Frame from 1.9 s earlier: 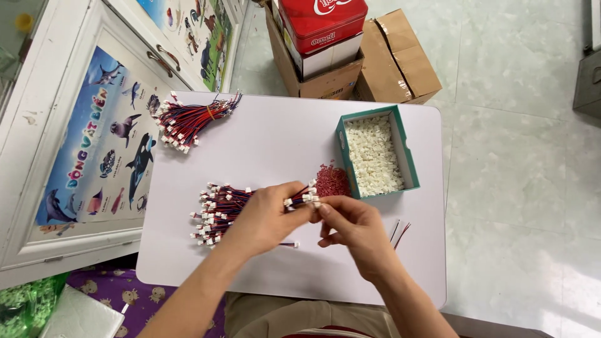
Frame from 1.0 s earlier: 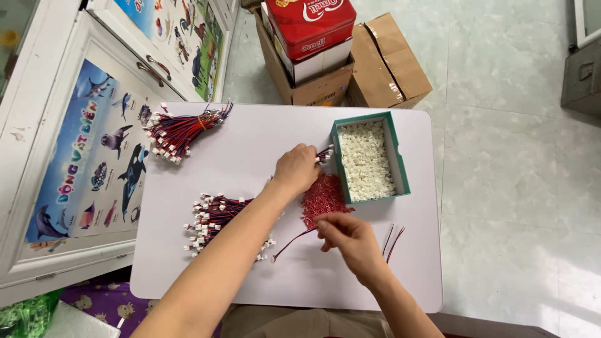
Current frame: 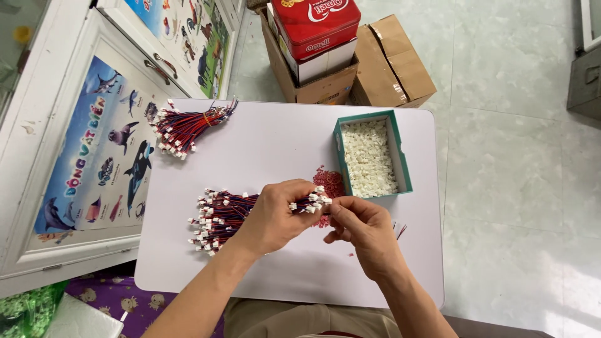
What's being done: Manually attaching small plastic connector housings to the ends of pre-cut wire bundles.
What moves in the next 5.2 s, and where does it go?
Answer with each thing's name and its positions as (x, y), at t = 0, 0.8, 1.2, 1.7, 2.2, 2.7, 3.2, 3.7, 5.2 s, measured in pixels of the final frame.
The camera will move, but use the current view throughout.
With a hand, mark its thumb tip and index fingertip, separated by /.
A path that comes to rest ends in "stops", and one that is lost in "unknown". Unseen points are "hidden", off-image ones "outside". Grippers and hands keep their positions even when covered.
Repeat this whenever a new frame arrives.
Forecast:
handful of red and blue wires with white connectors: (304, 204) (295, 211) (294, 219) (273, 203) (285, 174) (315, 179) (287, 176) (298, 178) (292, 211)
single wire lead with white connectors: (326, 209) (316, 212) (317, 212) (295, 207) hidden hidden hidden hidden hidden
single wire lead with white connectors: hidden hidden hidden (236, 266) (236, 271) (274, 265) (295, 258) (299, 219) (316, 215)
left hand: (321, 209)/(321, 199) (313, 219)/(318, 209) (303, 220)/(322, 204) (290, 211)/(290, 209) (294, 184)/(289, 175) (317, 193)/(313, 179) (287, 183)/(286, 177) (310, 190)/(305, 187) (315, 216)/(318, 204)
right hand: (335, 204)/(324, 208) (327, 207)/(317, 213) (327, 207)/(317, 214) (301, 216)/(297, 213) (272, 263)/(267, 258) (291, 265)/(289, 262) (312, 248)/(307, 246) (323, 201)/(317, 206) (329, 204)/(321, 213)

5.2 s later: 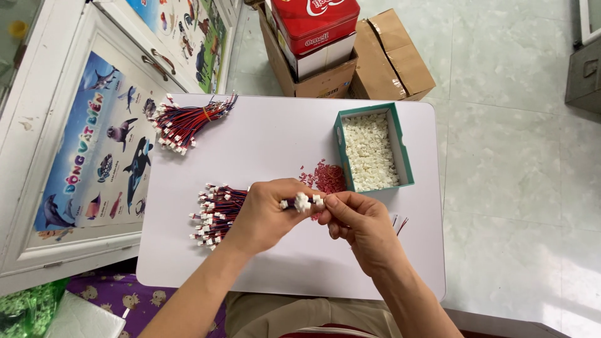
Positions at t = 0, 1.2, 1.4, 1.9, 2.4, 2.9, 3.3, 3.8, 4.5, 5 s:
handful of red and blue wires with white connectors: (295, 203) (298, 159) (302, 160) (299, 161) (312, 192) (299, 188) (298, 199) (293, 192) (271, 151) (298, 163)
single wire lead with white connectors: hidden (281, 217) (311, 227) (317, 216) (327, 195) (322, 193) (319, 201) (318, 203) hidden hidden
single wire lead with white connectors: hidden hidden hidden hidden hidden hidden hidden hidden (262, 214) (281, 213)
left hand: (318, 208)/(321, 196) (302, 165)/(297, 160) (297, 167)/(297, 161) (295, 168)/(297, 162) (318, 195)/(319, 177) (316, 194)/(315, 180) (308, 209)/(312, 192) (312, 208)/(317, 201) (280, 159)/(278, 155) (291, 171)/(293, 166)
right hand: (332, 197)/(324, 206) (297, 218)/(294, 222) (327, 208)/(321, 215) (351, 199)/(342, 205) (335, 185)/(330, 191) (334, 190)/(325, 192) (326, 197)/(320, 205) (328, 201)/(323, 207) (273, 218)/(274, 212) (304, 222)/(299, 216)

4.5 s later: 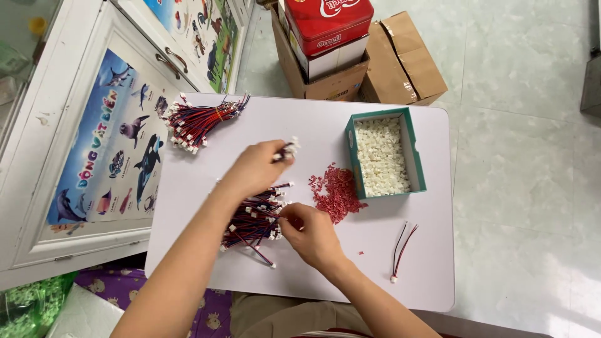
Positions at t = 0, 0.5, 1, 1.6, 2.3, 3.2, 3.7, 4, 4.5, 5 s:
handful of red and blue wires with white connectors: (283, 153) (308, 166) (309, 165) (310, 190) (310, 201) (308, 199) (277, 168) (308, 185) (295, 168) (309, 199)
single wire lead with white connectors: (272, 216) (292, 216) (302, 217) (334, 200) (334, 210) (325, 213) hidden hidden hidden hidden
single wire lead with white connectors: (256, 251) (256, 251) (256, 251) (256, 251) (256, 251) (256, 251) (258, 254) (289, 267) (304, 212) (329, 210)
left hand: (291, 162)/(290, 157) (301, 173)/(303, 168) (310, 175)/(305, 169) (334, 203)/(332, 193) (327, 209)/(329, 195) (328, 217)/(323, 213) (286, 176)/(282, 167) (300, 187)/(301, 183) (309, 186)/(303, 181) (316, 215)/(307, 209)
right hand: (282, 221)/(284, 214) (314, 226)/(309, 219) (332, 206)/(324, 209) (344, 197)/(336, 197) (345, 205)/(345, 196) (330, 216)/(321, 218) (277, 264)/(280, 261) (299, 258)/(297, 254) (330, 210)/(322, 208) (335, 208)/(330, 205)

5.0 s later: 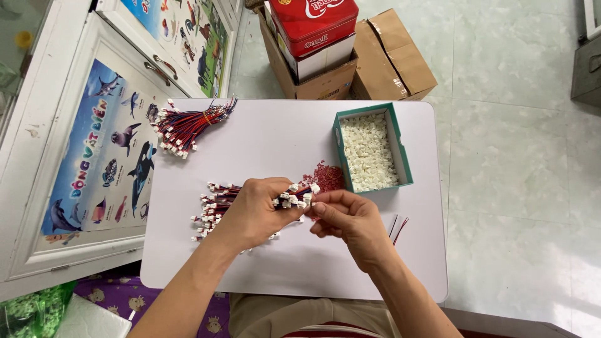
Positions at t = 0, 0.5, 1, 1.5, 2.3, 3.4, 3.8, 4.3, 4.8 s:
handful of red and blue wires with white connectors: (293, 197) (282, 199) (258, 187) (286, 169) (302, 196) (292, 214) (282, 198) (233, 170) (304, 169)
single wire lead with white connectors: (311, 207) (307, 206) (279, 193) hidden hidden hidden hidden hidden hidden
single wire lead with white connectors: hidden hidden hidden (270, 221) (316, 204) (312, 205) (300, 210) hidden hidden
left hand: (300, 212)/(292, 207) (303, 212)/(301, 208) (276, 199)/(270, 205) (289, 180)/(286, 171) (309, 209)/(308, 193) (297, 221)/(304, 203) (302, 210)/(297, 196) (248, 171)/(251, 179) (294, 173)/(298, 168)
right hand: (320, 204)/(316, 202) (316, 206)/(305, 205) (289, 195)/(283, 199) (279, 227)/(279, 224) (322, 197)/(315, 201) (317, 205)/(313, 216) (305, 208)/(300, 214) (296, 225)/(290, 211) (302, 227)/(301, 226)

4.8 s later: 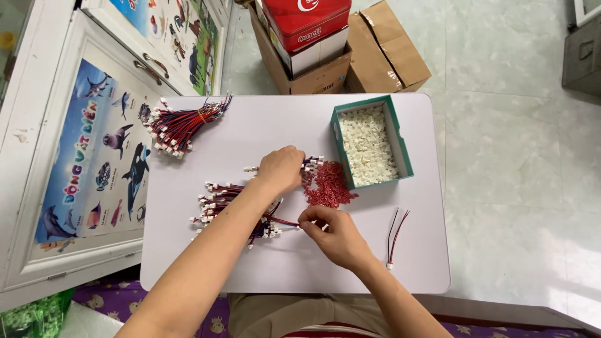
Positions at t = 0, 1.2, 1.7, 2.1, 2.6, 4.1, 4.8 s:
handful of red and blue wires with white connectors: (302, 166) (302, 187) (302, 193) (301, 202) (284, 192) (307, 195) (303, 196)
single wire lead with white connectors: (284, 222) (295, 214) (320, 198) (317, 200) (303, 200) hidden hidden
left hand: (293, 171)/(297, 165) (316, 195)/(314, 183) (313, 206)/(315, 191) (311, 209)/(314, 195) (297, 202)/(293, 200) (318, 209)/(308, 203) (325, 212)/(324, 209)
right hand: (303, 225)/(302, 224) (326, 186)/(319, 192) (329, 195)/(323, 194) (324, 198)/(319, 206) (308, 200)/(305, 206) (332, 200)/(331, 190) (331, 208)/(329, 216)

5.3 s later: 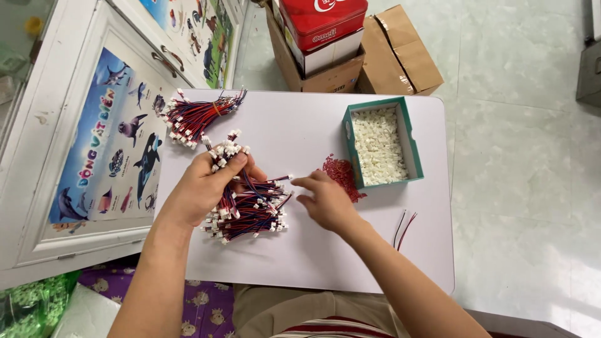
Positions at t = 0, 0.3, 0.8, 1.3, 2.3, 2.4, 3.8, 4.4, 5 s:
handful of red and blue wires with white connectors: (228, 161) (278, 160) (316, 166) (313, 180) (315, 197) (315, 196) (313, 171) (306, 168) (315, 178)
single wire lead with white connectors: (283, 204) (287, 214) (301, 213) (332, 193) (332, 201) (333, 197) hidden hidden hidden
single wire lead with white connectors: hidden hidden hidden hidden hidden hidden (286, 218) (299, 202) (307, 204)
left hand: (249, 159)/(257, 171) (287, 174)/(280, 166) (307, 173)/(307, 165) (330, 194)/(323, 188) (320, 210)/(318, 192) (319, 212)/(324, 192) (311, 178)/(309, 170) (310, 180)/(301, 171) (323, 189)/(317, 180)
right hand: (299, 198)/(294, 184) (305, 215)/(303, 208) (328, 208)/(325, 205) (339, 191)/(333, 196) (338, 199)/(334, 205) (339, 194)/(334, 202) (301, 226)/(304, 221) (327, 201)/(323, 199) (333, 185)/(325, 190)

